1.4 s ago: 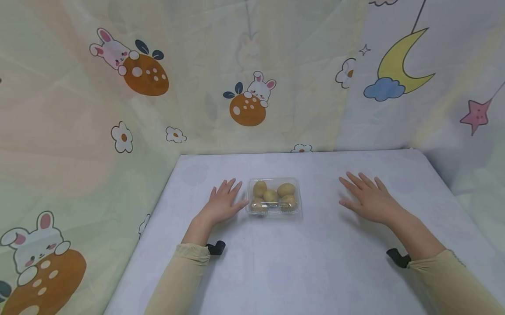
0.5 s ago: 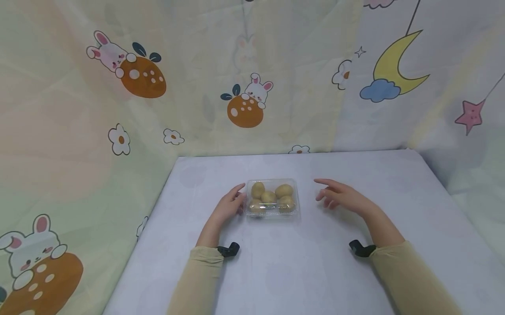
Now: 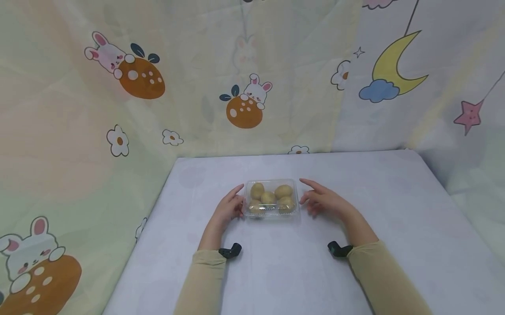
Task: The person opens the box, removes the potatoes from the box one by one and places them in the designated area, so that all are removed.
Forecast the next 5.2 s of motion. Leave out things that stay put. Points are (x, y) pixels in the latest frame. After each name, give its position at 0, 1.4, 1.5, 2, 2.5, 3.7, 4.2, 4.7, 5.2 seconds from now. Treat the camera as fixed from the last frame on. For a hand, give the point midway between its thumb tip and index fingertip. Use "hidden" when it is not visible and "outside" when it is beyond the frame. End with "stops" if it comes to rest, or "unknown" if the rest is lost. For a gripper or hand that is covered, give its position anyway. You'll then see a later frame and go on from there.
right hand: (305, 188) (298, 192) (298, 192) (298, 192) (300, 195) stops

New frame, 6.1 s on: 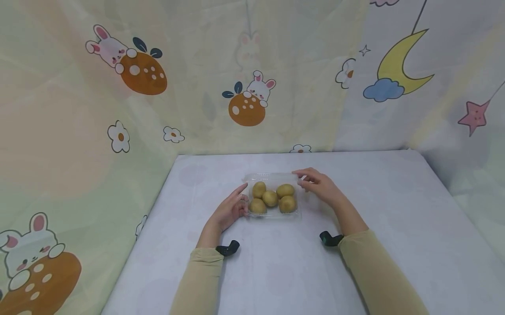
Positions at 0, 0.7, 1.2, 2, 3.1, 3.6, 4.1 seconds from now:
right hand: (298, 178) (298, 165) (301, 159) (298, 157) (297, 165) stops

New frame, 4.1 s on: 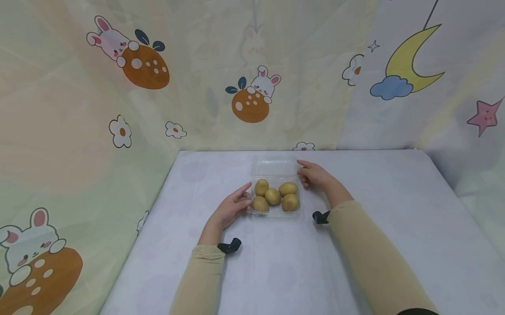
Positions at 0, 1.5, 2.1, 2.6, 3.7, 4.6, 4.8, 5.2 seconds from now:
small yellow potato: (290, 202) (290, 202) (284, 205) (283, 205) (285, 204) (287, 195) (292, 190) (302, 187)
right hand: (300, 166) (293, 198) (288, 205) (287, 206) (288, 204) (290, 194) (294, 190) (306, 186)

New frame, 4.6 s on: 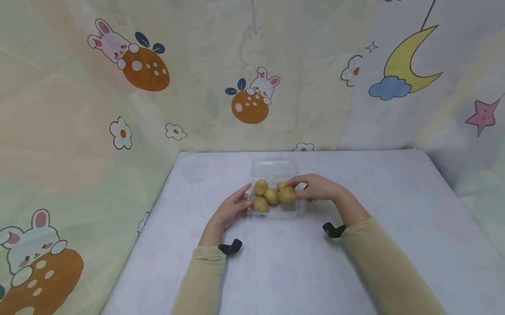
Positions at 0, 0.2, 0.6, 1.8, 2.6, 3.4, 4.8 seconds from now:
small yellow potato: (287, 195) (292, 191) (302, 187) (319, 182) (320, 182) (320, 183) (319, 187)
right hand: (290, 194) (294, 190) (305, 186) (324, 181) stops

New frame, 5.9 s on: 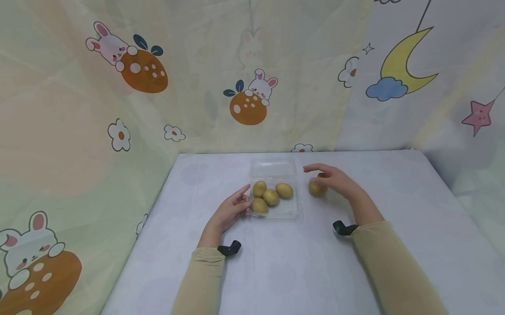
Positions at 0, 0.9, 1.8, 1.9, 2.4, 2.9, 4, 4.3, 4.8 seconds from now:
small yellow potato: (284, 191) (284, 191) (284, 192) (284, 192) (286, 198) stops
right hand: (309, 175) (302, 178) (289, 188) (289, 189) (290, 194) (287, 197) (287, 203) (287, 201) (287, 198)

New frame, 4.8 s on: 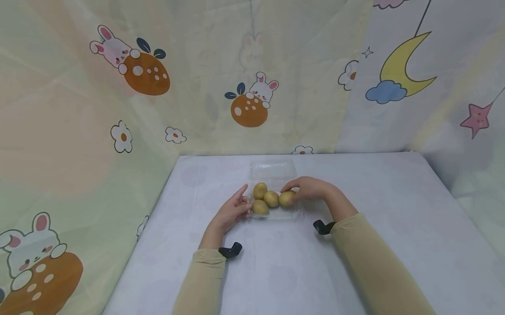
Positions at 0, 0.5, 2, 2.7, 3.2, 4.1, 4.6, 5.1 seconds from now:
small yellow potato: (288, 199) (289, 197) (334, 185) (340, 188) (339, 191) stops
right hand: (288, 200) (288, 197) (334, 183) (341, 187) stops

